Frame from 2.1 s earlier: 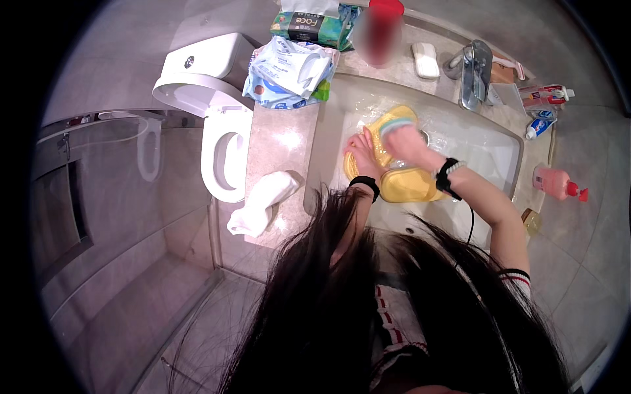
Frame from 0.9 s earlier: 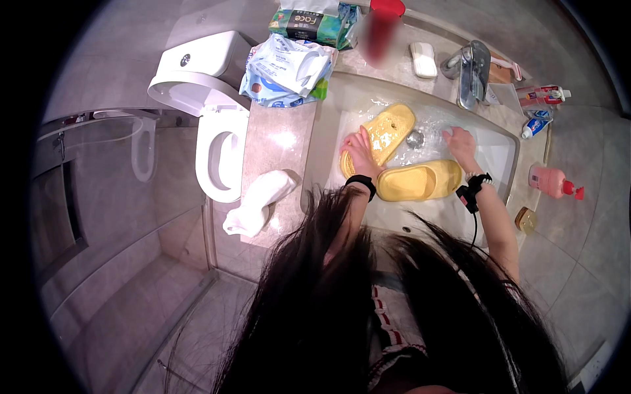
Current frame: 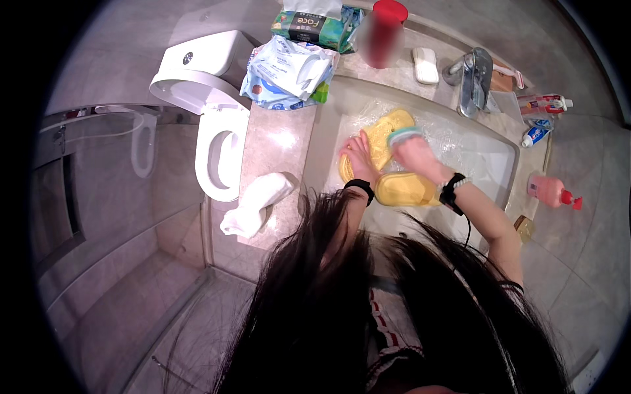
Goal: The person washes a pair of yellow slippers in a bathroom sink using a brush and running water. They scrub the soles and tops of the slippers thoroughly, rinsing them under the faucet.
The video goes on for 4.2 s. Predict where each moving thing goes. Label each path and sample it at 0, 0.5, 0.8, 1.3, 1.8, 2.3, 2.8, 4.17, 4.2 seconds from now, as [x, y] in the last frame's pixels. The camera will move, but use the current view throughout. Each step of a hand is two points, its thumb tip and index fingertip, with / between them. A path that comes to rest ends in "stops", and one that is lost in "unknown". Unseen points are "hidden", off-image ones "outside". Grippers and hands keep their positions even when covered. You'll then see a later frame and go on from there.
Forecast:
teal and white scrub brush: [404, 136] [407, 131] [404, 133] [417, 120] [401, 139] [411, 125] [404, 125] [391, 130] [390, 133]
right hand: [402, 151]/[406, 151] [396, 148]/[404, 150] [396, 148]/[404, 150] [402, 140]/[407, 143] [395, 149]/[402, 151] [400, 141]/[406, 143] [395, 143]/[401, 145] [384, 146]/[392, 147] [385, 146]/[393, 147]

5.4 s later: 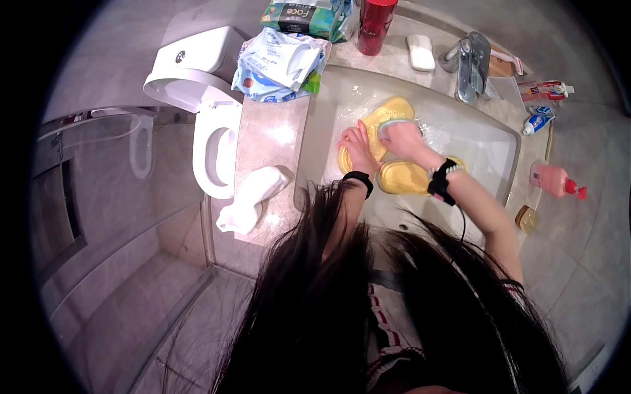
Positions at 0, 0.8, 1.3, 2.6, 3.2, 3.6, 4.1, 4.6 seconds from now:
teal and white scrub brush: [397, 126] [408, 116] [394, 134] [388, 118] [383, 120] [395, 108] [407, 114] [403, 129]
right hand: [388, 130]/[397, 130] [392, 133]/[400, 134] [387, 143]/[397, 143] [383, 130]/[394, 130] [378, 134]/[386, 133] [388, 126]/[394, 129] [395, 130]/[402, 133] [399, 143]/[407, 143]

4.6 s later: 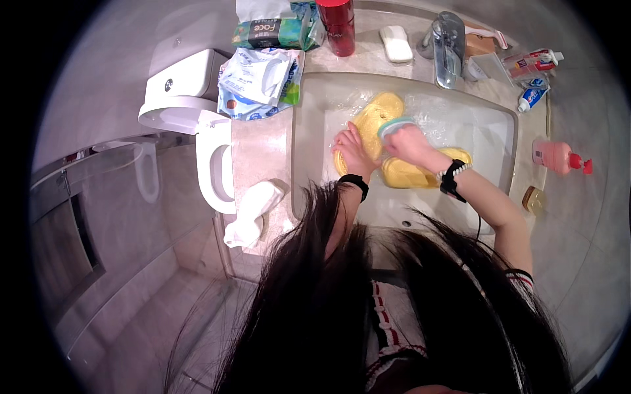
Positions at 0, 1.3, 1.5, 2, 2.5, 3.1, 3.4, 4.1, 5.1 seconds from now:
teal and white scrub brush: [395, 127] [383, 124] [399, 107] [454, 115] [402, 115] [404, 111] [402, 109] [394, 117] [397, 127]
right hand: [394, 141]/[401, 141] [381, 139]/[389, 138] [385, 124]/[392, 125] [444, 117]/[452, 118] [391, 129]/[398, 131] [392, 131]/[397, 133] [391, 132]/[394, 132] [390, 137]/[395, 137] [396, 137]/[400, 136]

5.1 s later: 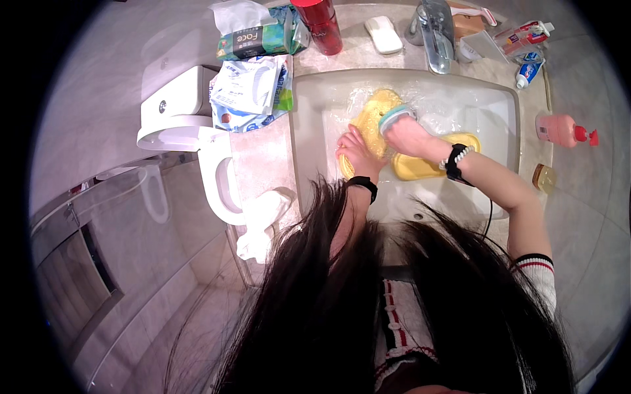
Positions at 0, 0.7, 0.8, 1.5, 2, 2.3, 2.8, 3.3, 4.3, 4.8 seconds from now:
teal and white scrub brush: [396, 117] [396, 96] [394, 98] [389, 114] [391, 98] [390, 93] [393, 97] [457, 98] [393, 112] [388, 109]
right hand: [397, 128]/[401, 126] [392, 121]/[397, 120] [390, 122]/[395, 121] [390, 128]/[394, 127] [387, 117]/[392, 117] [386, 113]/[390, 113] [389, 119]/[396, 117] [442, 106]/[448, 102] [394, 131]/[399, 130] [390, 131]/[395, 131]

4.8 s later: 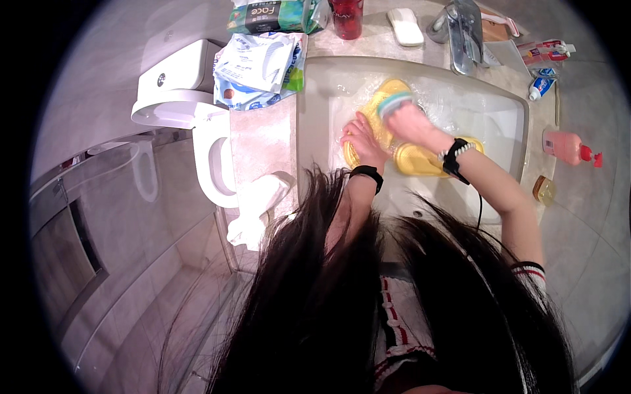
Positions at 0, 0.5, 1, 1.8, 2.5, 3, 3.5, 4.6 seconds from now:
teal and white scrub brush: [395, 103] [393, 95] [395, 88] [400, 99] [398, 102] [397, 111] [400, 112] [399, 96]
left hand: [387, 151]/[355, 114] [389, 152]/[357, 114] [388, 153]/[357, 114] [390, 152]/[356, 115] [388, 150]/[353, 113] [389, 147]/[353, 113] [367, 128]/[352, 133] [372, 131]/[342, 133]
right hand: [395, 125]/[400, 126] [392, 114]/[396, 117] [389, 111]/[395, 113] [393, 125]/[401, 123] [394, 122]/[399, 122] [394, 135]/[399, 133] [390, 133]/[397, 129] [397, 119]/[402, 119]

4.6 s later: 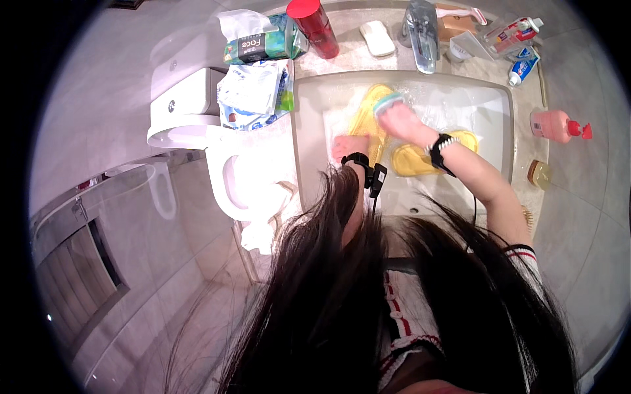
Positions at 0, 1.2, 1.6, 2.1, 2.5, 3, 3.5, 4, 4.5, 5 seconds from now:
teal and white scrub brush: [388, 103] [384, 117] [390, 93] [385, 112] [401, 94] [392, 119] [402, 103] [392, 108] [390, 105] [388, 102]
right hand: [389, 125]/[394, 124] [385, 131]/[388, 130] [385, 117]/[388, 117] [391, 121]/[392, 120] [396, 117]/[399, 120] [394, 130]/[398, 131] [401, 123]/[403, 125] [393, 122]/[397, 124] [383, 120]/[389, 121] [376, 119]/[383, 119]

